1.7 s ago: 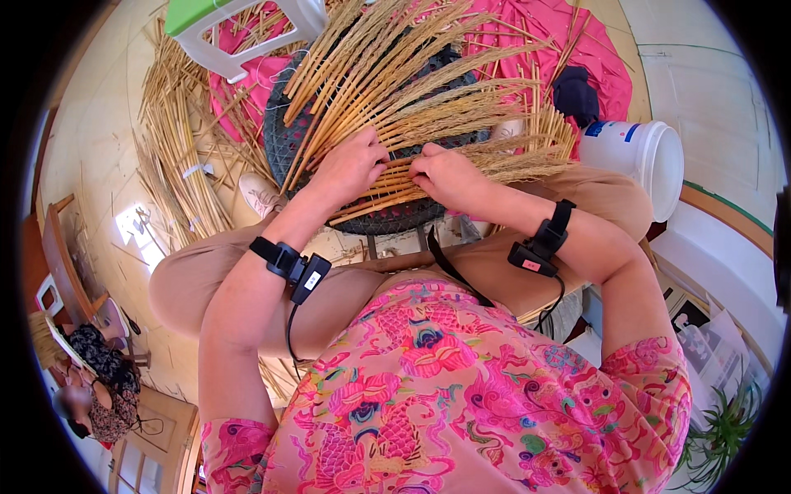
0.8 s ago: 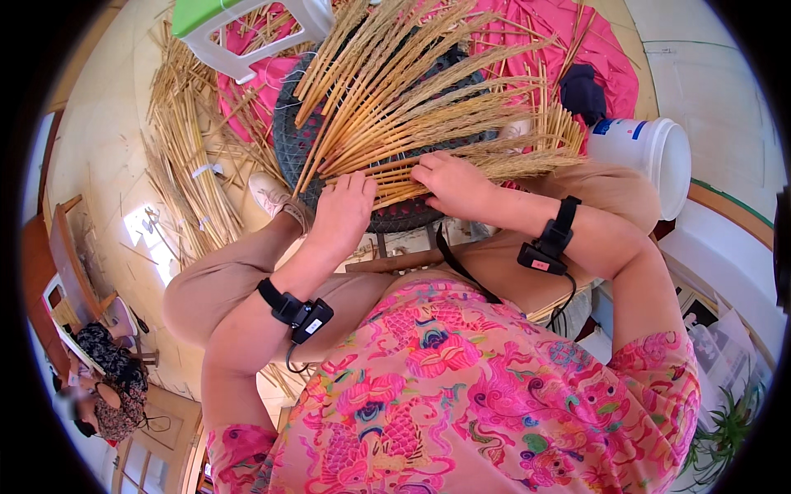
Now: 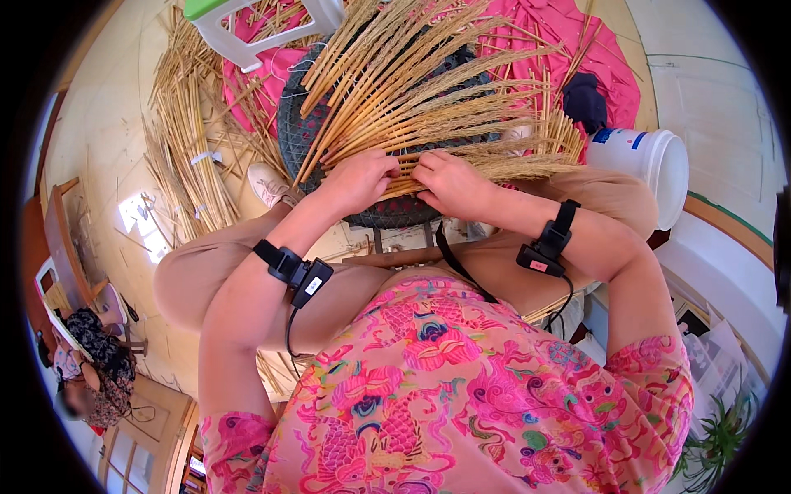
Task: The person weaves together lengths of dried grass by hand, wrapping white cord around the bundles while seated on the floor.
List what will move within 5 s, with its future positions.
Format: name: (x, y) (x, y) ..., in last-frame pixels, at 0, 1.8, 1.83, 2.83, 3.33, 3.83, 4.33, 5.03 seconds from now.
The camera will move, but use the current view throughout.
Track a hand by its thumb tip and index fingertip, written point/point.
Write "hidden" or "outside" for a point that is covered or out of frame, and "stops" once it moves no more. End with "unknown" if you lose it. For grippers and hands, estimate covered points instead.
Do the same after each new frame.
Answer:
left hand: (387, 183)/(389, 175) (384, 199)/(387, 196) (384, 198)/(388, 195) (387, 184)/(389, 180) (385, 187)/(387, 182) (390, 194)/(392, 186) (393, 214)/(390, 198) (392, 186)/(390, 179)
right hand: (426, 196)/(420, 180) (436, 197)/(435, 192) (435, 197)/(434, 191) (420, 206)/(419, 189) (420, 208)/(420, 193) (421, 208)/(421, 196) (421, 206)/(417, 193) (419, 207)/(418, 186)

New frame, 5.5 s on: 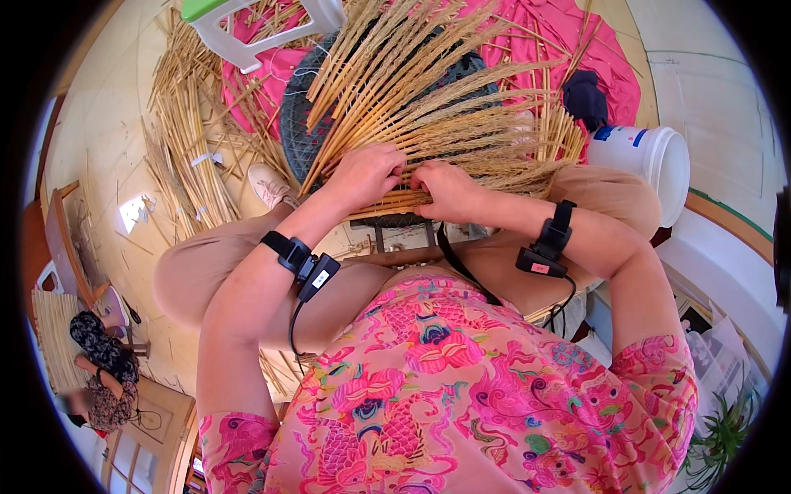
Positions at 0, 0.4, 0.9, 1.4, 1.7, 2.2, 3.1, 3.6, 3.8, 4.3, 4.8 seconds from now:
left hand: (397, 179)/(393, 173) (395, 180)/(391, 173) (368, 212)/(364, 193) (379, 175)/(375, 168) (389, 178)/(388, 171) (392, 176)/(392, 169) (385, 183)/(392, 181) (388, 182)/(392, 179) (389, 182)/(392, 179) (378, 221)/(379, 206) (385, 209)/(386, 203)
right hand: (419, 211)/(420, 189) (421, 209)/(418, 189) (422, 204)/(418, 188) (422, 202)/(420, 188) (421, 190)/(418, 179) (423, 193)/(417, 183) (420, 186)/(415, 176) (420, 189)/(414, 177) (417, 212)/(411, 191) (419, 208)/(421, 202) (429, 219)/(419, 210)

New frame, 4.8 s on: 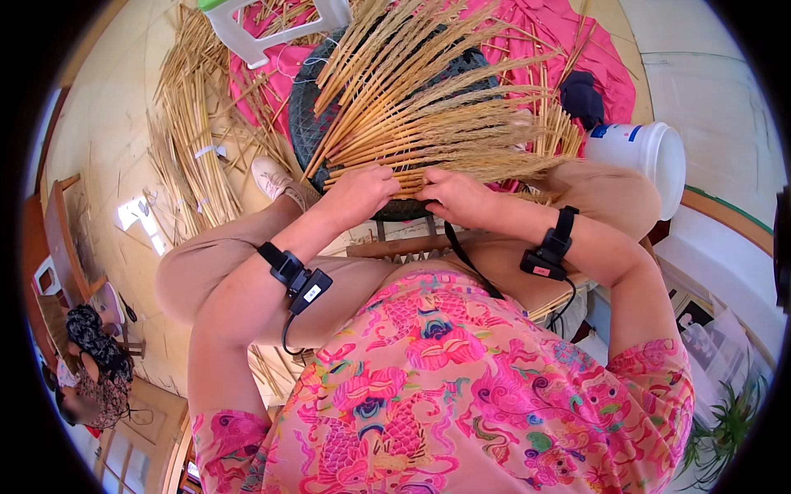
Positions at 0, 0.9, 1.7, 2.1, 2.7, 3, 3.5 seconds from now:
left hand: (388, 199)/(389, 193) (397, 197)/(390, 185) (398, 163)/(401, 155) (398, 162)/(402, 153) (400, 161)/(402, 156) (401, 159)/(403, 157) (398, 171)/(397, 175)
right hand: (431, 209)/(421, 201) (426, 179)/(421, 171) stops

